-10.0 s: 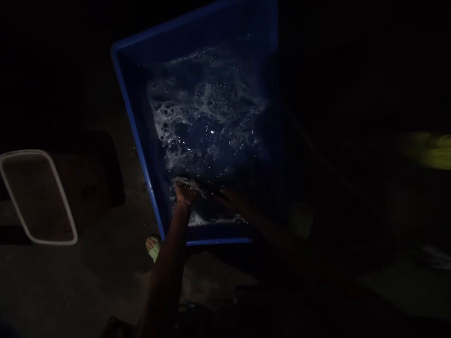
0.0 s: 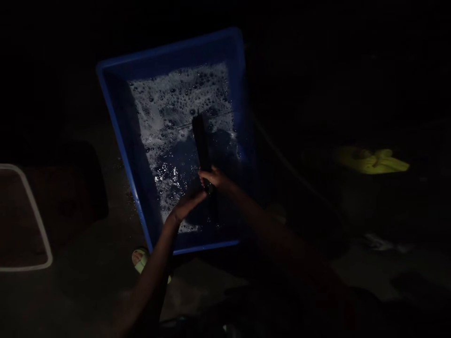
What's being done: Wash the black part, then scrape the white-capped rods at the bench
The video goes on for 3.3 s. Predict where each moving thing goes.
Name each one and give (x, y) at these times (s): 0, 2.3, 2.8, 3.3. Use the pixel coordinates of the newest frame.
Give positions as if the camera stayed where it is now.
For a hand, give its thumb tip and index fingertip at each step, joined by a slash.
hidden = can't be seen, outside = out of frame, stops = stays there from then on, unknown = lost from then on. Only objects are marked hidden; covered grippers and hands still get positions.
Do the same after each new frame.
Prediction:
long black part: (204, 164) (188, 193) (184, 199) (179, 206)
left hand: (204, 194)/(201, 186) (178, 177)/(166, 173) unknown
right hand: (197, 173)/(199, 172) (171, 164)/(172, 157) (167, 174)/(166, 177) (196, 154)/(193, 158)

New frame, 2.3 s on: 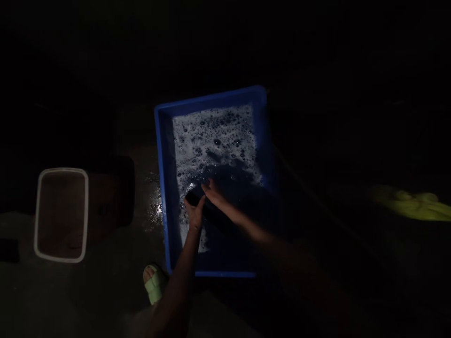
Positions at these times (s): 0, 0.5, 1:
long black part: (210, 212) (206, 217) (202, 223)
right hand: (198, 184)/(198, 178) (192, 192)/(190, 195) (225, 178)/(222, 180)

